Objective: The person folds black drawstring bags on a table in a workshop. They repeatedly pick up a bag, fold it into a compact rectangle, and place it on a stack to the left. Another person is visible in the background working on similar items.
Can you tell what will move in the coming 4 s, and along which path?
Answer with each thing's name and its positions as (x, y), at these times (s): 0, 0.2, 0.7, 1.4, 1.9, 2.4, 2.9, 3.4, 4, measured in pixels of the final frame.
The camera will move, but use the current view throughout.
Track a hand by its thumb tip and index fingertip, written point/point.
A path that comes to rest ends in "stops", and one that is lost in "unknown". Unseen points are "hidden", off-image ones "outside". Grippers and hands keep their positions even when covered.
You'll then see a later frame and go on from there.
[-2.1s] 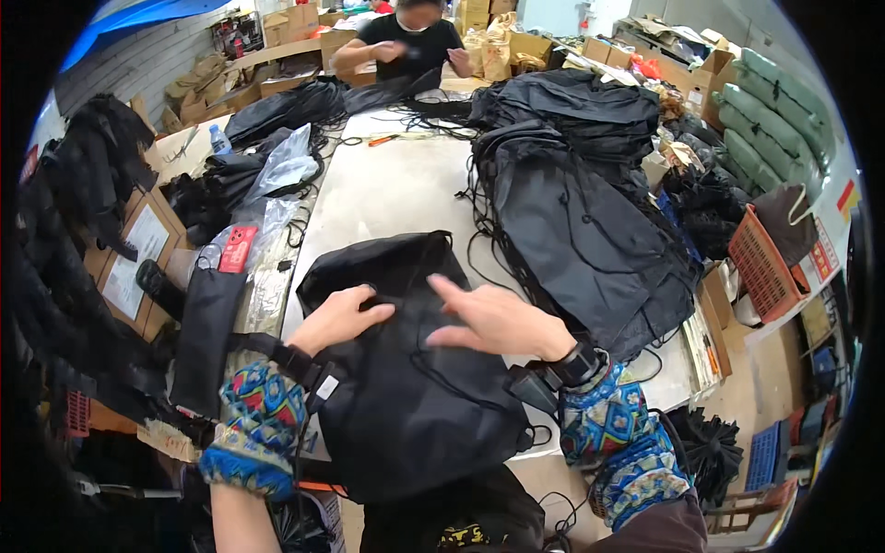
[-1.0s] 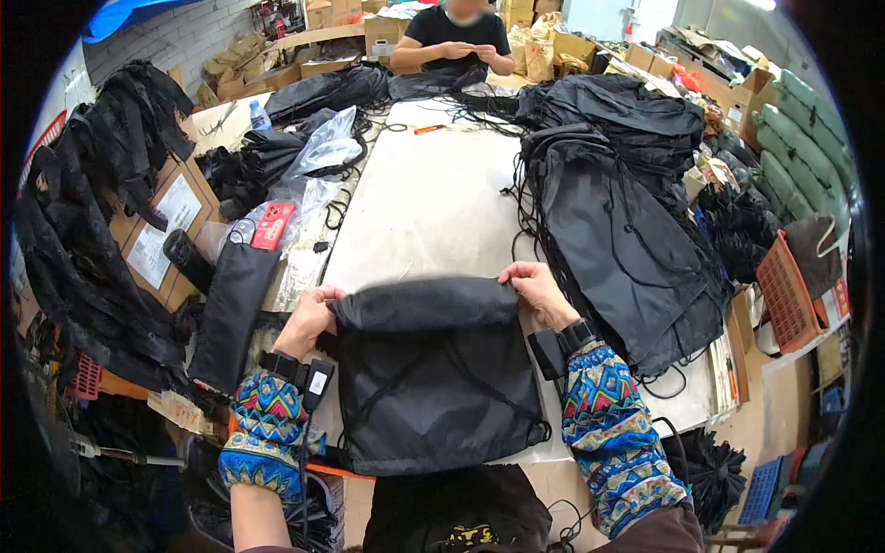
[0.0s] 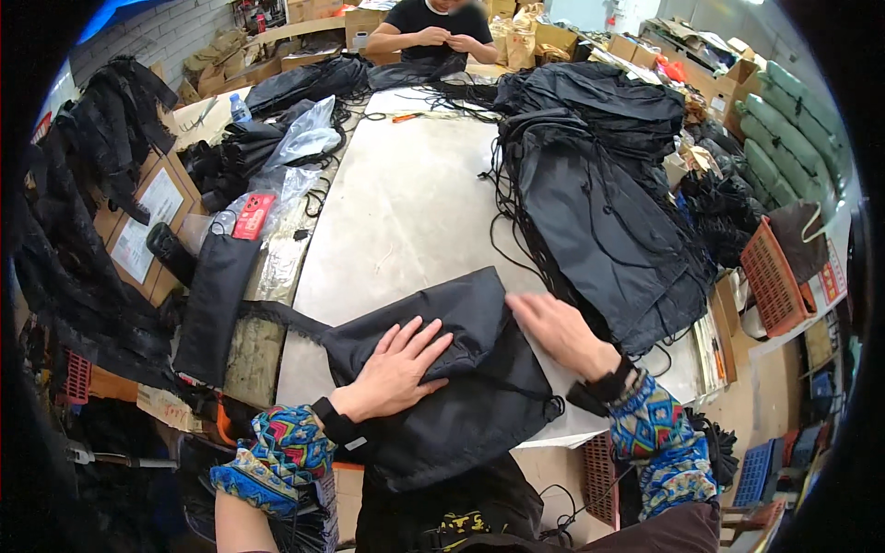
black drawstring bag: (440, 380) (436, 388) (420, 362) (424, 359) (425, 347) (415, 350) (401, 357) (223, 299) (224, 292)
black drawstring bag: (608, 232) (608, 232) (608, 232) (608, 232) (608, 232) (608, 232) (608, 232) (608, 232) (631, 236)
left hand: (441, 384)/(449, 335) (437, 400)/(458, 364) (348, 384)/(368, 363) (341, 355)/(324, 344) (444, 369)/(438, 326) (397, 352)/(378, 319) (372, 342)/(360, 320) (200, 310)/(184, 303) (205, 286)/(201, 265)
right hand: (531, 326)/(510, 297) (535, 394)/(500, 379) (494, 351)/(495, 350) (498, 337)/(499, 349) (507, 326)/(518, 311) (442, 360)/(457, 316) (514, 322)/(526, 294) (506, 329)/(515, 303) (583, 276)/(587, 269)

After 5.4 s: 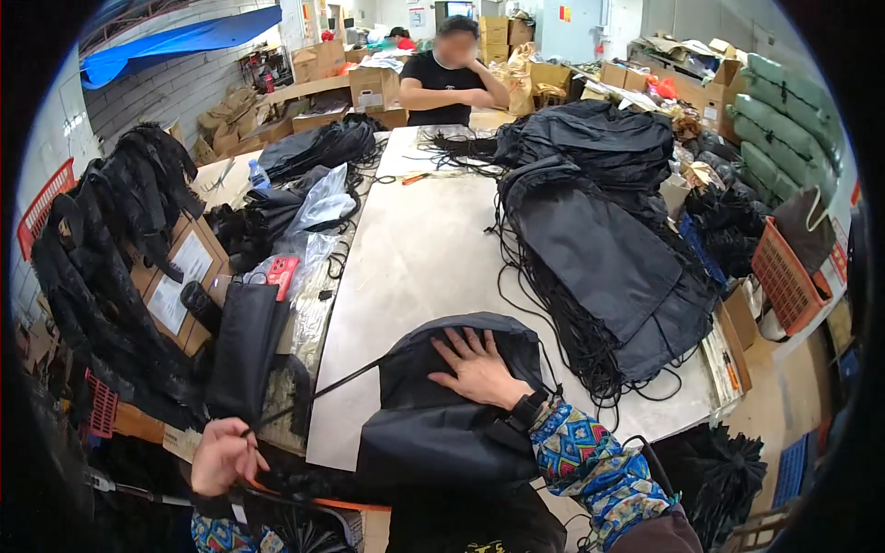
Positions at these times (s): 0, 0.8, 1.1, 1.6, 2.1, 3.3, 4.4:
black drawstring bag: (454, 404) (449, 401) (446, 398) (438, 399) (433, 377) (437, 366) (434, 404)
left hand: (247, 439)/(252, 442) (423, 370)/(422, 343) (416, 370)/(414, 344) (393, 354)/(384, 335) (374, 401)/(360, 397) (359, 331)/(362, 323) (403, 364)/(441, 348)
right hand: (431, 377)/(436, 340) (525, 349)/(530, 319) (524, 354)/(533, 327) (623, 345)/(620, 342) (475, 411)/(494, 381) (499, 309)/(498, 300) (459, 383)/(438, 366)

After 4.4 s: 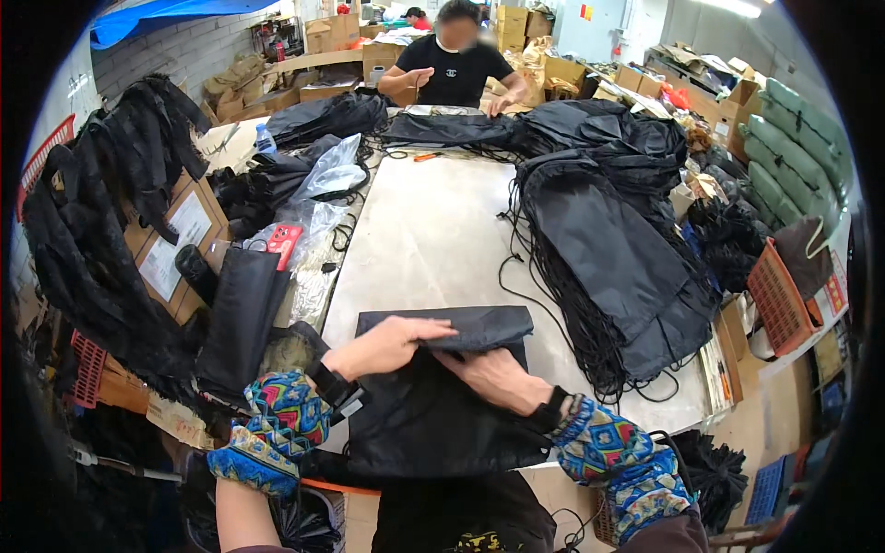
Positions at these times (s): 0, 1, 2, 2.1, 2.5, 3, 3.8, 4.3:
black drawstring bag: (442, 390) (441, 370) (428, 365) (432, 366) (431, 361) (394, 342) (231, 323) (233, 315)
left hand: (409, 346)/(451, 332) (364, 386)/(380, 367) (455, 379)/(442, 341) (451, 381)/(442, 343) (407, 356)/(399, 331) (343, 349)/(332, 330) (245, 341)/(222, 306) (278, 316)/(268, 290)
right hand: (465, 370)/(445, 350) (506, 367)/(499, 358) (499, 341)/(512, 323) (463, 361)/(469, 330) (459, 362)/(468, 325) (527, 331)/(531, 314) (528, 321)/(542, 292) (596, 285)/(595, 289)

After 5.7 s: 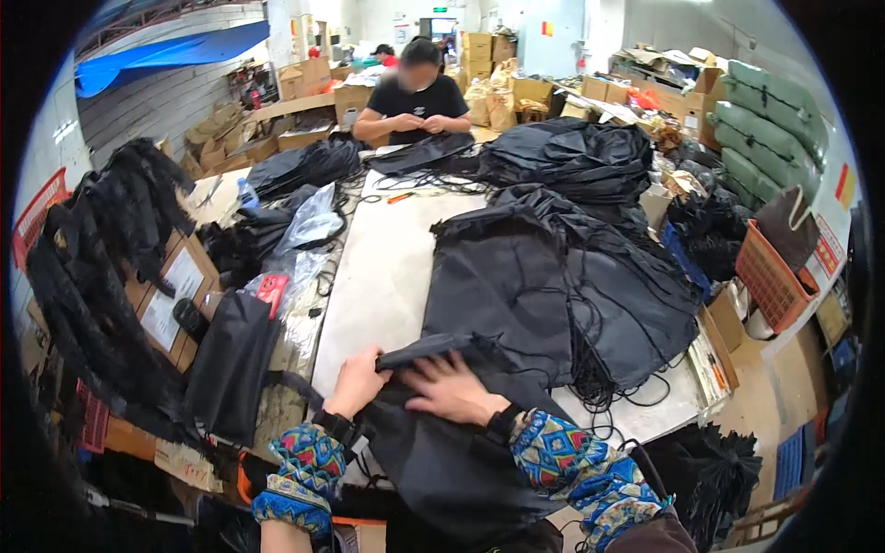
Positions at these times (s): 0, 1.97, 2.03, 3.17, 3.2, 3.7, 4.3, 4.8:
black drawstring bag: (449, 435) (431, 413) (428, 407) (410, 402) (408, 401) (411, 401) (419, 407) (422, 431)
left hand: (383, 370)/(380, 355) (376, 375)/(388, 361) (387, 346)/(396, 336) (386, 394)/(376, 376) (384, 394)/(372, 379) (369, 386)/(362, 371) (330, 359)/(315, 339) (329, 364)/(346, 354)
right hand: (412, 401)/(411, 365) (459, 351)/(464, 356) (406, 363)/(411, 364) (446, 368)/(449, 356) (446, 370)/(454, 359) (434, 367)/(442, 361) (485, 332)/(480, 328) (488, 347)/(484, 351)

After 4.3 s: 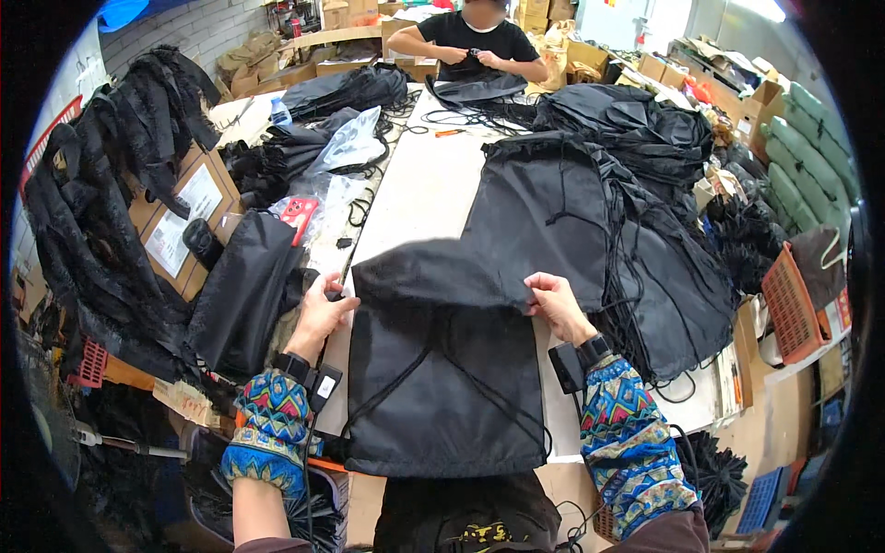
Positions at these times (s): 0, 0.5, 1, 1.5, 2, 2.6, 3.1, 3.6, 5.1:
black drawstring bag: (445, 362) (449, 390) (453, 397) (446, 389) (461, 399) (461, 397) (461, 400) (447, 362) (244, 293)
left hand: (353, 297)/(338, 273) (354, 304)/(375, 294) (433, 375)/(450, 317) (418, 316)/(450, 286) (460, 401)/(476, 354) (418, 398)/(427, 368) (388, 450)/(414, 421) (359, 359)/(337, 353) (203, 284)/(198, 280)
right hand: (525, 289)/(521, 284) (526, 306)/(522, 310) (528, 309)/(518, 308) (431, 394)/(424, 378) (554, 390)/(535, 365) (534, 412)/(505, 388) (539, 417)/(508, 372) (526, 341)/(518, 348) (512, 356)/(518, 329)

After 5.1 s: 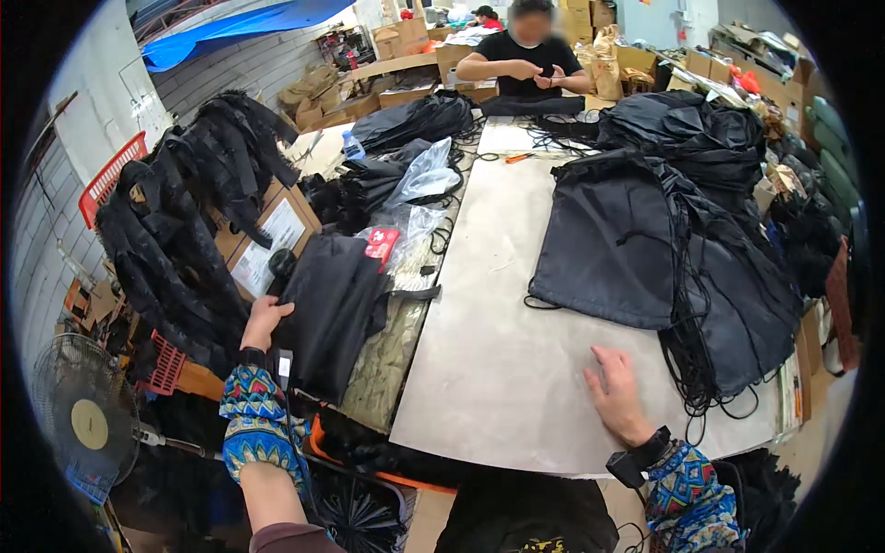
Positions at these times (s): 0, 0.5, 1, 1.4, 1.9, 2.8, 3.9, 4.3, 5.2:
black drawstring bag: (608, 242) (615, 239) (552, 358) (550, 414) (551, 419) (543, 383) (547, 374) (550, 375) (545, 409)
left hand: (289, 306)/(283, 303) (292, 306)/(273, 291) (520, 391)/(525, 359) (487, 326)/(465, 285) (387, 396)/(393, 397) (541, 372)/(533, 332) (528, 383)/(521, 375) (533, 380)/(526, 374) (443, 341)/(455, 339)
right hand: (587, 375)/(594, 349) (600, 322)/(600, 301) (549, 394)/(542, 382) (520, 391)/(519, 362) (522, 361)/(534, 319) (613, 334)/(619, 293) (549, 366)/(553, 356) (561, 385)/(571, 376) (615, 323)/(607, 322)

